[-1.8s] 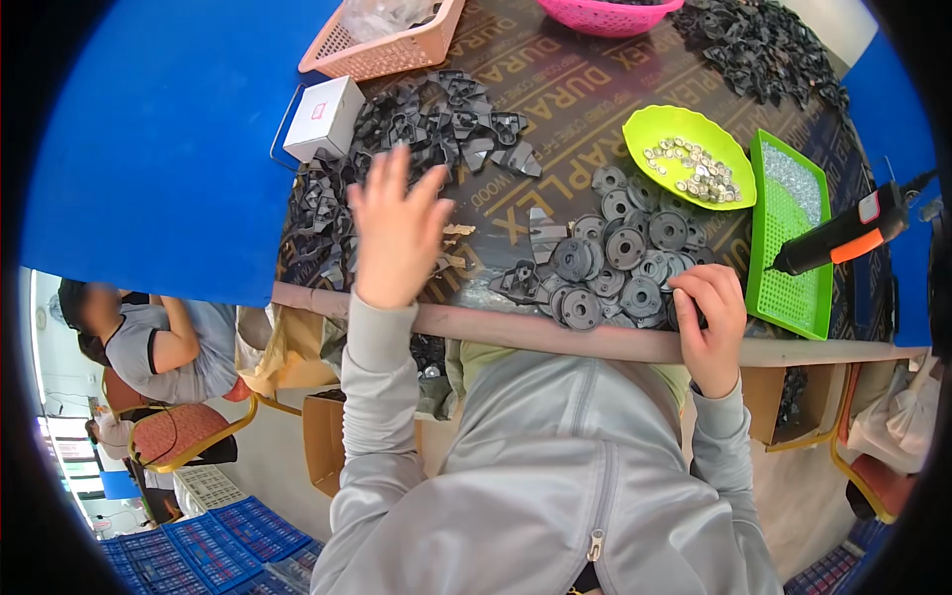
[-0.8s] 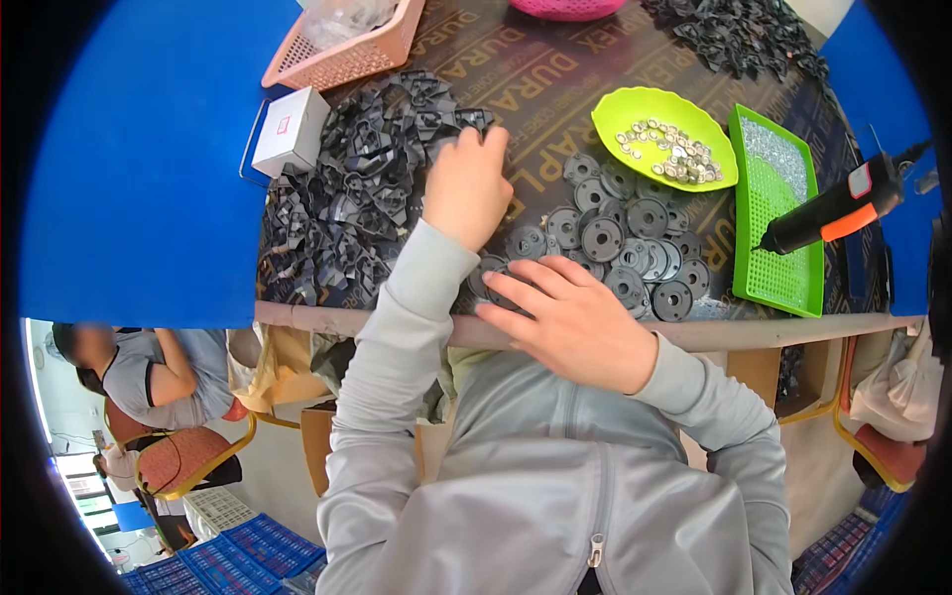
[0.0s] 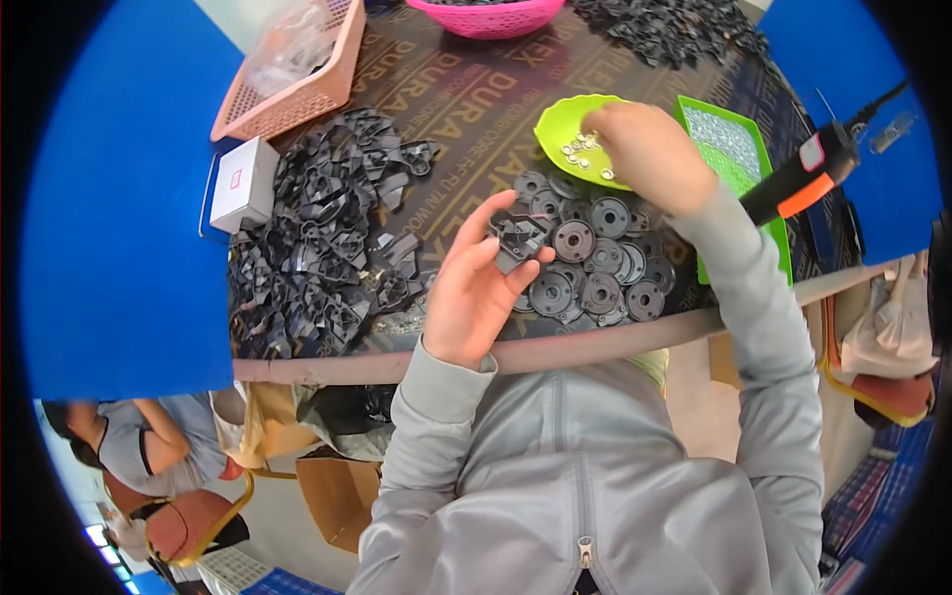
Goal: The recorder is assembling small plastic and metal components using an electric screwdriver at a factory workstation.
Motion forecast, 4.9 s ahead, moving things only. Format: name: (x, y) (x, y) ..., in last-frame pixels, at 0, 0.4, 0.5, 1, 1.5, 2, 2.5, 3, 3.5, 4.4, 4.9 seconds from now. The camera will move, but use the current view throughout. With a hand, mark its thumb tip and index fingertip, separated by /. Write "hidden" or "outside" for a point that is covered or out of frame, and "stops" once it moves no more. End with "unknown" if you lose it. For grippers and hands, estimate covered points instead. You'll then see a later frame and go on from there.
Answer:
black plastic bracket: (521, 238) (504, 253) (500, 257) (511, 236) (528, 254) (530, 252) (533, 254) stops
left hand: (491, 242)/(504, 191) (472, 245)/(493, 211) (464, 242)/(491, 215) (498, 248)/(503, 205) (510, 255)/(526, 228) (507, 249)/(527, 228) (509, 249)/(528, 229) (509, 248)/(529, 229) (511, 251)/(529, 233) (515, 252)/(531, 231) (507, 250)/(529, 233)
right hand: (608, 144)/(598, 135) (677, 269)/(670, 260) (699, 272)/(692, 262) (718, 226)/(713, 220) (598, 130)/(590, 118) (603, 126)/(603, 120) (608, 124)/(597, 115) (602, 129)/(598, 124) (601, 136)/(600, 127) (562, 244)/(566, 237) (560, 241)/(557, 231)

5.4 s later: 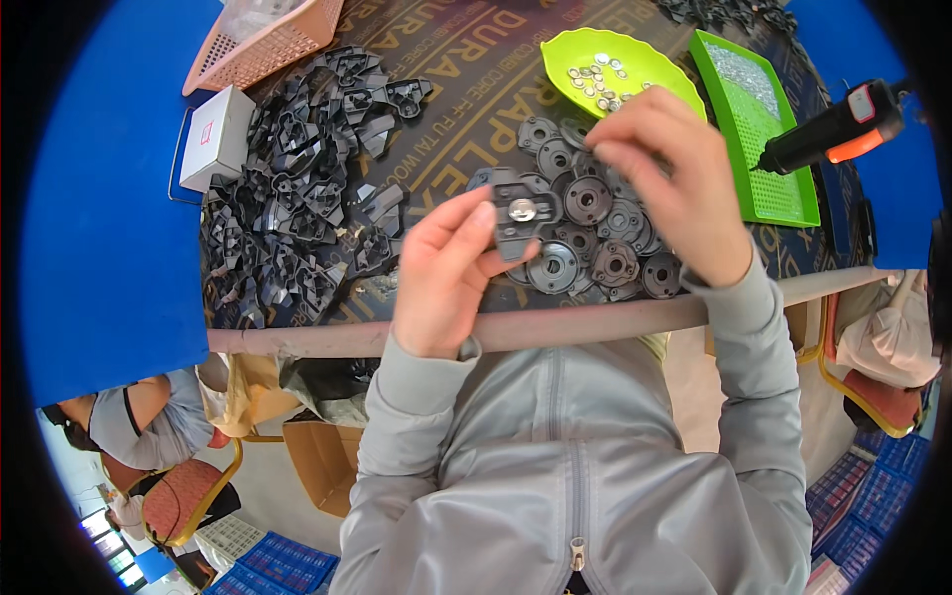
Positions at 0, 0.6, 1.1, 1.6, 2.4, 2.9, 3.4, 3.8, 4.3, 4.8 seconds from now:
black plastic bracket: (521, 213) (502, 234) (502, 235) (543, 239) (574, 266) (571, 267) (566, 270) (560, 214) (513, 84) (513, 84)
black plastic bracket: (409, 97) (409, 97) (409, 97) (409, 97) (409, 97) (409, 97) (409, 97) (409, 97) (422, 98) (431, 99)
small round metal insert: (522, 210) (502, 229) (504, 231) (544, 234) hidden hidden hidden (567, 218) (516, 82) (516, 82)
grey plastic disc: (588, 201) (588, 201) (592, 210) (606, 206) (598, 267) (598, 266) (588, 276) (567, 218) (516, 82) (516, 82)
left hand: (482, 214)/(504, 188) (459, 233)/(483, 204) (462, 231)/(486, 202) (500, 241)/(522, 210) (545, 274)/(564, 242) (544, 274)/(561, 245) (542, 282)/(553, 250) (544, 210)/(541, 184) (472, 59)/(457, 34) (420, 97)/(408, 79)
right hand: (612, 157)/(608, 145) (579, 151)/(571, 139) (565, 182)/(574, 141) (644, 227)/(627, 197) (618, 301)/(603, 289) (620, 299)/(603, 286) (602, 308)/(591, 295) (603, 293)/(621, 269) (627, 262)/(635, 239) (627, 249)/(628, 230)

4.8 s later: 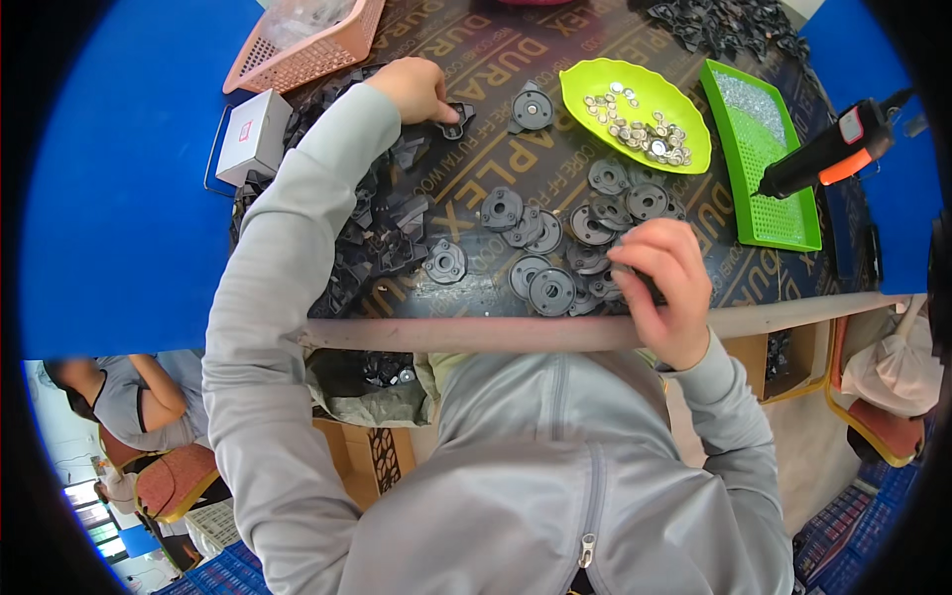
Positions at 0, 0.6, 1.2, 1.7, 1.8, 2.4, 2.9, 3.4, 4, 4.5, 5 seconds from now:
black plastic bracket: (455, 119) (483, 89) (540, 248) (539, 254) (540, 255) (541, 253) (553, 271) (547, 267) (543, 262) (499, 160) (497, 159)
small round metal insert: hidden hidden (582, 175) (552, 253) (549, 254) (546, 250) (558, 267) hidden hidden (502, 160) (503, 156)
grey plastic disc: (501, 208) (501, 208) (501, 208) (501, 208) (501, 208) (501, 208) (519, 195) (578, 264) (561, 273) (502, 160) (503, 156)
left hand: (445, 117)/(434, 99) (484, 106)/(488, 84) (524, 245)/(551, 221) (534, 257)/(551, 228) (535, 258)/(552, 227) (528, 255)/(553, 227) (533, 267)/(563, 241) (534, 263)/(566, 236) (554, 274)/(564, 248) (497, 150)/(494, 125) (437, 93)/(403, 77)
right hand: (627, 265)/(626, 246) (626, 86)/(621, 79) (602, 179)/(599, 173) (575, 251)/(573, 243) (577, 249)/(574, 240) (575, 187)/(558, 172) (533, 201)/(509, 181) (608, 295)/(582, 284) (591, 308)/(567, 300) (606, 280)/(595, 267) (597, 284)/(586, 271)

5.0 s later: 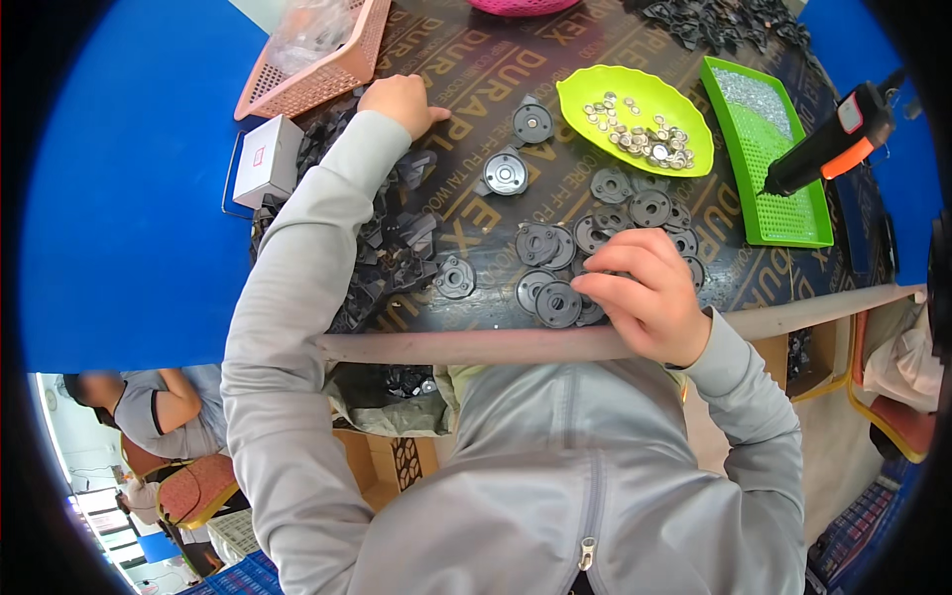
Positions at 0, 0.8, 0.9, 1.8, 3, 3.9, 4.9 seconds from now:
black plastic bracket: hidden (367, 94) (359, 99) (550, 286) (566, 276) (571, 284) (578, 285)
grey plastic disc: (610, 184) (610, 184) (610, 184) (610, 184) (610, 184) (610, 184) (616, 213)
left hand: (442, 111)/(409, 97) (377, 108)/(368, 86) (373, 116)/(364, 93) (537, 284)/(544, 247) (527, 277)/(546, 252) (533, 285)/(549, 259) (533, 285)/(551, 258)
right hand: (602, 293)/(588, 282) (618, 274)/(605, 262) (619, 273)/(607, 261) (618, 99)/(614, 92) (593, 263)/(578, 252) (592, 306)/(571, 286) (636, 201)/(609, 182)

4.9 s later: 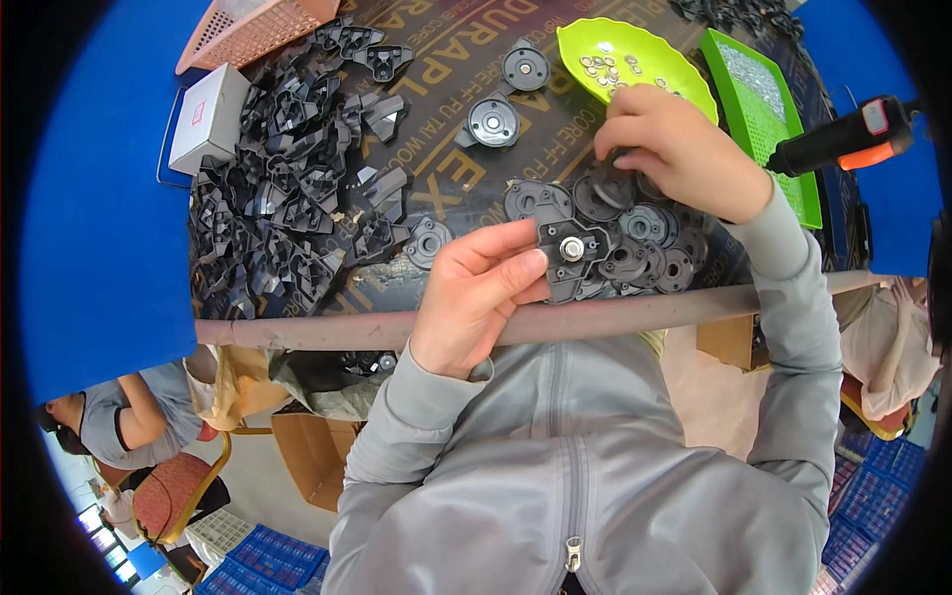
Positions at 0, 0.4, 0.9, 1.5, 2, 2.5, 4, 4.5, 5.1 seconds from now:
black plastic bracket: (570, 253) (561, 253) (559, 260) (559, 251) (445, 68) (479, 77) stops
black plastic bracket: (385, 59) (385, 59) (385, 59) (385, 59) (387, 61) (388, 61) (555, 223) stops
small round metal insert: (571, 248) (571, 248) (585, 259) (573, 262) (529, 161) (484, 75) stops
small round metal insert: hidden hidden hidden hidden hidden hidden hidden (580, 210) (559, 216)
grey plastic disc: (614, 176) (616, 243) (582, 262) (573, 262) (450, 68) (484, 75) stops
left hand: (528, 254)/(543, 223) (526, 250)/(547, 221) (532, 257)/(554, 224) (548, 268)/(553, 227) (443, 65)/(439, 44) (388, 73)/(390, 46) (521, 211)/(558, 191) (523, 214)/(554, 185) (523, 219)/(556, 191)
right hand: (637, 165)/(611, 141) (636, 271)/(617, 252) (606, 291)/(584, 276) (599, 295)/(577, 274) (614, 264)/(604, 251) (624, 250)/(612, 239) (615, 58)/(616, 47) (599, 202)/(599, 195) (579, 202)/(580, 193)

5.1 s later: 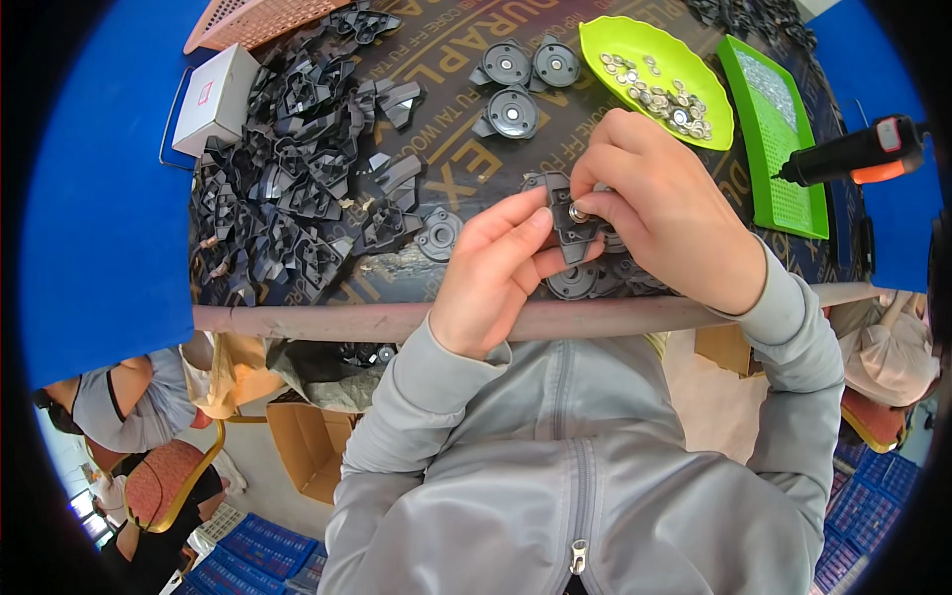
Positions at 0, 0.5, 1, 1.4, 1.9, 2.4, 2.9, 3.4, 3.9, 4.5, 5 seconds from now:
black plastic bracket: (574, 217) (574, 214) (556, 199) (558, 201) (566, 202) (570, 205) (564, 204) (567, 208) (551, 197) (476, 41) (472, 41)
small round metal insert: (579, 211) (576, 211) (553, 196) (555, 199) (554, 200) (565, 203) (589, 208) (585, 212) hidden hidden (479, 40)
grey plastic disc: hidden hidden hidden (629, 227) (681, 249) (662, 220) (589, 208) (585, 212) (557, 197) (481, 40) (479, 40)
left hand: (541, 213)/(574, 186) (538, 209)/(572, 187) (511, 197)/(549, 168) (514, 199)/(550, 170) (517, 198)/(550, 170) (529, 203)/(562, 178) (540, 207)/(560, 177) (545, 212)/(561, 176) (548, 219)/(540, 174) (467, 35)/(465, 16) (401, 115)/(406, 64)
right hand: (599, 198)/(601, 189) (640, 175)/(635, 163) (630, 195)/(612, 168) (653, 234)/(647, 218) (701, 259)/(704, 240) (674, 207)/(672, 185) (596, 181)/(598, 176) (587, 194)/(593, 178) (596, 214)/(607, 181) (650, 190)/(657, 181) (651, 183)/(658, 174)

